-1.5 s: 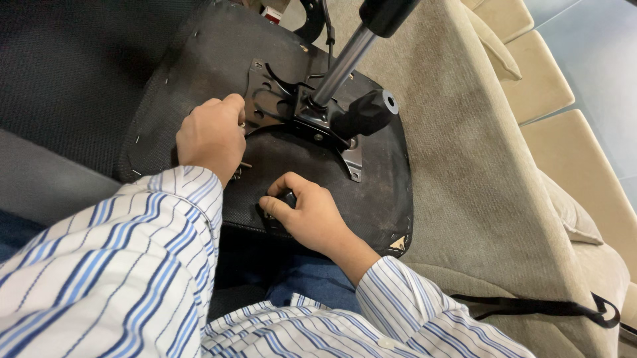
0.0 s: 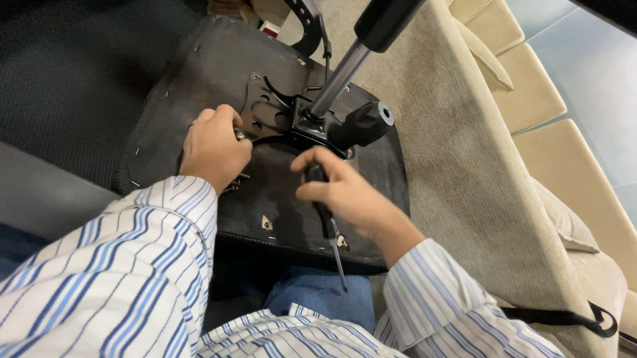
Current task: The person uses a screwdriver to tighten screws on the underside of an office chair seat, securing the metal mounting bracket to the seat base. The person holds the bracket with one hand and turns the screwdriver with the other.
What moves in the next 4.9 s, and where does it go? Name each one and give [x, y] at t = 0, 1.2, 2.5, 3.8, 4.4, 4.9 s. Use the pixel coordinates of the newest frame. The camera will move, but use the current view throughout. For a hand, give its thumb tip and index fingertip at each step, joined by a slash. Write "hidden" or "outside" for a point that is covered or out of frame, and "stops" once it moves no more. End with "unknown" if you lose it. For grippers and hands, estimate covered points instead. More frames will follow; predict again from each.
black-handled screwdriver: [325, 217] [293, 118] [286, 99] [264, 89] [273, 90] [279, 90]
small metal screw: [239, 134] [240, 148] [241, 138] stops
left hand: [239, 141]/[235, 126] [235, 141]/[246, 129] [226, 142]/[242, 119] [230, 142]/[240, 117] [240, 147]/[242, 118] [239, 149]/[242, 120]
right hand: [297, 196]/[293, 172] [307, 84]/[326, 66] [295, 68]/[312, 44] [263, 72]/[263, 35] [274, 72]/[280, 47] [286, 73]/[289, 48]

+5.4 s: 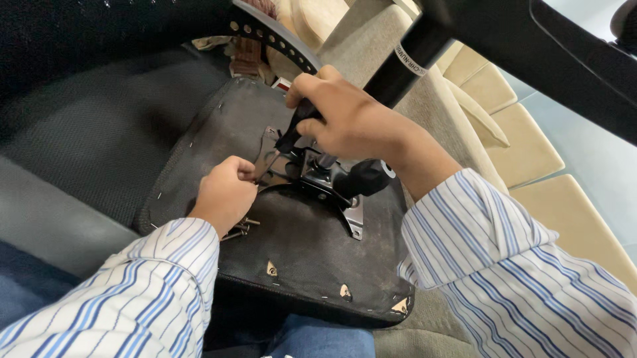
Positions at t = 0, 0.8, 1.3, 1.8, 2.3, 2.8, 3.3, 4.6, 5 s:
black-handled screwdriver: [290, 138] [281, 136] [275, 139] [277, 140] [274, 136] [273, 139] [275, 141] [285, 139] [277, 139]
right hand: [297, 129]/[290, 101] [291, 128]/[290, 101] [282, 128]/[273, 96] [282, 126]/[282, 95] [283, 124]/[273, 93] [268, 121]/[274, 89] [276, 125]/[274, 99] [292, 121]/[294, 102] [269, 112]/[284, 100]

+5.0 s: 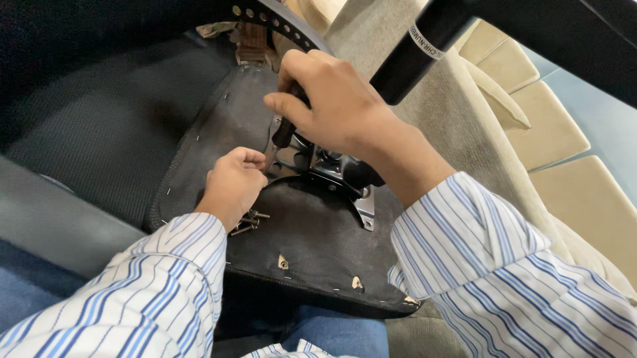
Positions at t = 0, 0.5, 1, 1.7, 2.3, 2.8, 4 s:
black-handled screwdriver: [285, 132] [287, 139] [294, 139] [285, 132] [290, 133] [295, 133] [299, 131]
left hand: [263, 179]/[262, 161] [268, 178]/[266, 161] [269, 172]/[262, 163] [268, 177]/[263, 166] [254, 179]/[261, 165] [255, 187]/[264, 159] [254, 189]/[259, 167]
right hand: [276, 105]/[291, 92] [290, 129]/[287, 99] [294, 120]/[303, 95] [290, 110]/[288, 83] [298, 118]/[294, 85] [299, 112]/[312, 94] [304, 116]/[310, 94]

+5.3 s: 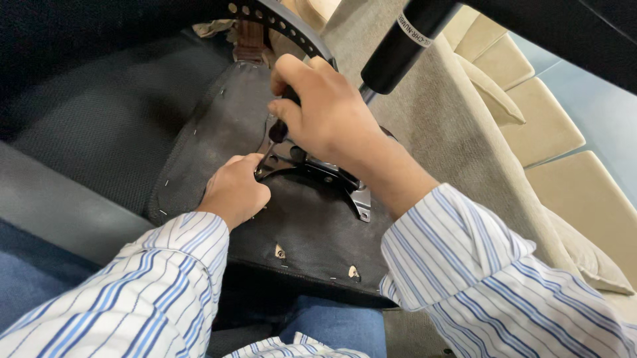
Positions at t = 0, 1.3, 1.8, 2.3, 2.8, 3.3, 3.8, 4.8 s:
black-handled screwdriver: [280, 128] [284, 125] [287, 129] [293, 129] [295, 126] [290, 129] [273, 130] [282, 126]
right hand: [273, 109]/[284, 88] [288, 113]/[289, 91] [291, 118]/[296, 92] [298, 114]/[306, 93] [303, 116]/[309, 88] [300, 122]/[294, 95] [273, 115]/[271, 84] [279, 103]/[288, 78]

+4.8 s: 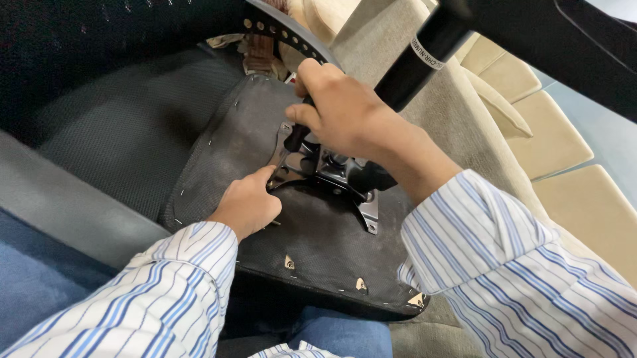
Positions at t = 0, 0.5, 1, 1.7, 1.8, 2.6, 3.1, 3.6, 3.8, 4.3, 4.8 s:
black-handled screwdriver: [297, 136] [299, 140] [300, 139] [298, 137] [296, 137] [301, 137] [292, 137] [311, 138] [308, 142] stops
right hand: [295, 114]/[304, 90] [300, 124]/[307, 104] [305, 113]/[316, 102] [309, 127]/[298, 107] [303, 122]/[297, 109] [306, 124]/[306, 99] [302, 121]/[296, 103] [326, 130]/[322, 104] [313, 125]/[319, 108] [308, 112]/[319, 106] [311, 124]/[321, 106]

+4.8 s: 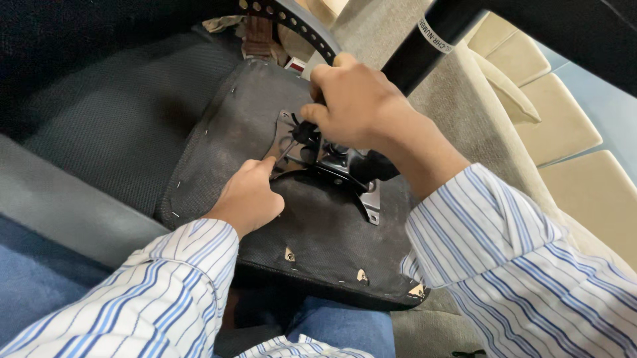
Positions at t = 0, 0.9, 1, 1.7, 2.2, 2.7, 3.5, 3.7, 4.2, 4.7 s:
black-handled screwdriver: [306, 129] [314, 119] stops
left hand: [267, 198]/[268, 158] [334, 133]/[315, 115] [329, 131]/[311, 120] [321, 131]/[313, 114] [316, 134]/[310, 118] [316, 133]/[309, 117] [323, 134]/[307, 113] [322, 132]/[312, 104] [324, 142]/[316, 113] [324, 137]/[313, 104]
right hand: [310, 111]/[320, 92] [308, 95]/[313, 65] [316, 105]/[312, 73] [314, 117]/[313, 95] [309, 115]/[311, 92] [306, 112]/[313, 90] [315, 123]/[316, 96] [310, 107]/[320, 91] [313, 107]/[329, 91] [312, 100]/[327, 89]

